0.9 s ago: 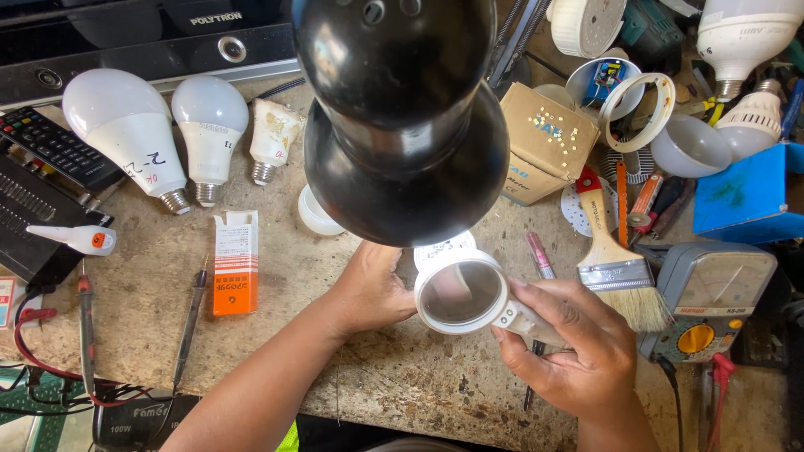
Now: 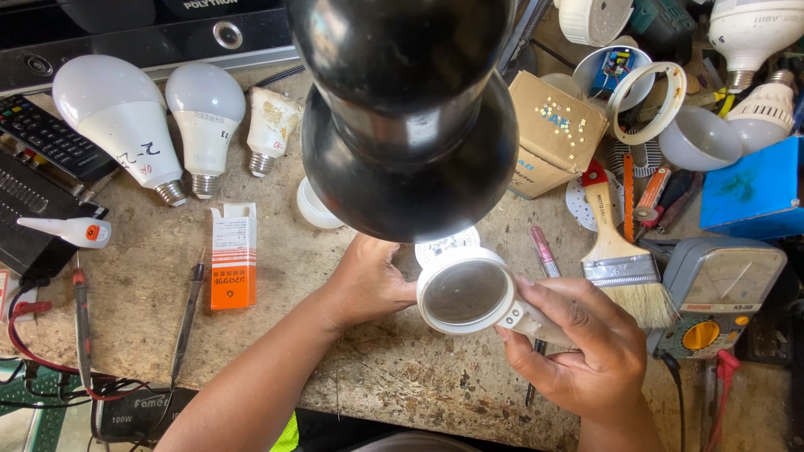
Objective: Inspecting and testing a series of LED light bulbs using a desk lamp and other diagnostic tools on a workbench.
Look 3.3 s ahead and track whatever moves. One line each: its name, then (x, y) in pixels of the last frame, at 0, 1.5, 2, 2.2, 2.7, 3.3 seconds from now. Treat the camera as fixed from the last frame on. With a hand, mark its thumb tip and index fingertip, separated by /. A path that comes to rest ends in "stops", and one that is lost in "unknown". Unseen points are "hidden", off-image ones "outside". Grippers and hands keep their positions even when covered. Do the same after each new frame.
white handheld magnifying glass: (481, 296) (479, 299) (477, 303) (476, 303) (476, 302) (562, 260)
left hand: (448, 285)/(440, 237) (449, 284)/(441, 228) (452, 284)/(442, 234) (452, 283)/(442, 230) (450, 281)/(442, 231) (453, 286)/(427, 221)
right hand: (504, 324)/(526, 285) (502, 323)/(524, 286) (502, 325)/(522, 287) (500, 324)/(520, 287) (500, 326)/(520, 287) (565, 302)/(590, 259)

